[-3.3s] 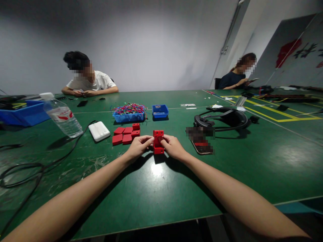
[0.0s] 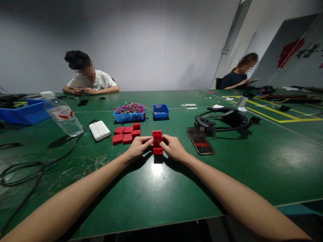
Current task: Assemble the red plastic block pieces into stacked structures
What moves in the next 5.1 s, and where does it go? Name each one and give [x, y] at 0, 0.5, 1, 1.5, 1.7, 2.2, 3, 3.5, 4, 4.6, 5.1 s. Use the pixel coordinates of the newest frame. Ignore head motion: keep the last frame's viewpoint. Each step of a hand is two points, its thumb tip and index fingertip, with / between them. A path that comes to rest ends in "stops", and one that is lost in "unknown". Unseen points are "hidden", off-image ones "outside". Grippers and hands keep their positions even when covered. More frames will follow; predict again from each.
red U-shaped plastic block: [157, 143] [158, 142] [160, 139] [158, 136] [157, 136] [157, 135] [158, 132] [159, 140] [159, 137] [154, 131] [153, 134]
left hand: [157, 140]/[158, 140] [157, 140]/[158, 139] [160, 153]/[160, 133] [152, 134]/[154, 133] [150, 132]/[153, 135] [157, 141]/[150, 131] [157, 142]/[154, 130] [160, 150]/[157, 133] [157, 149]/[157, 131] [152, 135]/[152, 133] [148, 131]/[150, 134]
right hand: [159, 141]/[157, 144] [159, 141]/[158, 144] [160, 138]/[158, 137] [162, 134]/[163, 128] [161, 135]/[160, 131] [162, 139]/[160, 132] [161, 139]/[162, 130] [163, 142]/[160, 135] [166, 138]/[165, 132] [162, 137]/[165, 130] [157, 141]/[164, 134]

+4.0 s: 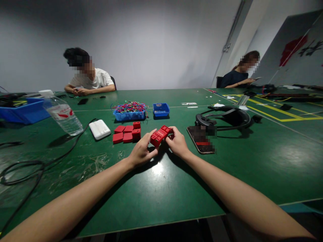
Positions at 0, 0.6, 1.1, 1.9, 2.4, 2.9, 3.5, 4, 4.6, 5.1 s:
red U-shaped plastic block: [160, 136] [155, 130] [154, 133] [153, 140] [155, 137] [154, 135] [161, 139] [158, 144] stops
left hand: [158, 148]/[158, 130] [153, 134]/[152, 132] [149, 130]/[151, 132] [149, 129]/[151, 136] [154, 135]/[151, 133] [155, 137]/[150, 130] [159, 146]/[160, 137] [158, 141]/[160, 141] [156, 139]/[158, 143] [156, 139]/[157, 144]
right hand: [166, 137]/[165, 131] [162, 136]/[165, 128] [158, 140]/[165, 133] [158, 147]/[154, 141] [167, 139]/[165, 128] [162, 135]/[160, 132] [163, 135]/[166, 127] [159, 139]/[161, 130] stops

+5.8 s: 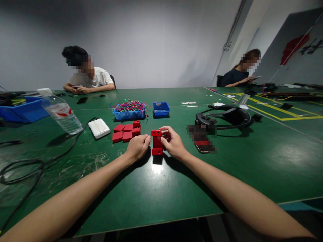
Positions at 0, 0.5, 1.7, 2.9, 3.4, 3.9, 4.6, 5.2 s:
red square plastic plate: [127, 136] [126, 136] [130, 138] hidden hidden [169, 135] [166, 136] [168, 130]
left hand: [150, 136]/[148, 146] [149, 139]/[145, 137] [152, 142]/[153, 136] [154, 159]/[156, 128] [157, 151]/[154, 131] [158, 154]/[155, 131] stops
right hand: [160, 139]/[160, 131] [159, 139]/[159, 132] [159, 139]/[158, 132] [159, 141]/[156, 132] [162, 143]/[160, 134] [165, 140]/[168, 125] [166, 127]/[165, 132] [164, 130]/[167, 128]

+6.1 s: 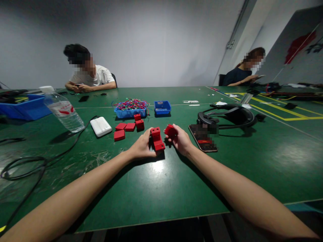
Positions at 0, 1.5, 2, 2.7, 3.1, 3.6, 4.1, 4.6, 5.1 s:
red square plastic plate: [171, 132] [169, 129] [170, 131] [171, 130] [171, 131] [168, 131] [161, 133] stops
left hand: [160, 153]/[158, 130] [160, 153]/[159, 130] [160, 153]/[159, 131] [160, 154]/[159, 130] [160, 153]/[159, 131] [159, 149]/[155, 129] [158, 147]/[153, 127] [158, 148]/[153, 123] [159, 143]/[154, 123]
right hand: [172, 124]/[169, 127] [165, 131]/[170, 124] [167, 136]/[169, 129] [168, 125]/[172, 127] [165, 135]/[165, 128] [168, 124]/[165, 123] [158, 138]/[162, 122] [158, 140]/[157, 126] [158, 138]/[161, 126]

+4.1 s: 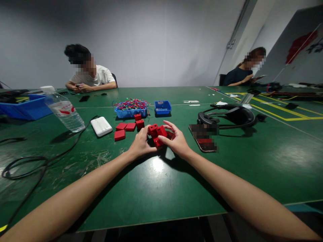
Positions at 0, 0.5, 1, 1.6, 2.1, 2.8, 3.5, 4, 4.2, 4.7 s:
left hand: [159, 147]/[153, 127] [159, 148]/[154, 123] [160, 143]/[154, 123] [159, 143]/[155, 121] stops
right hand: [159, 138]/[162, 122] [158, 140]/[158, 126] [158, 138]/[162, 126] [162, 134]/[163, 128] [161, 137]/[160, 126] [162, 134]/[161, 127] [159, 136]/[161, 125] [159, 136]/[162, 125] [160, 136]/[163, 124] [159, 135]/[160, 136]

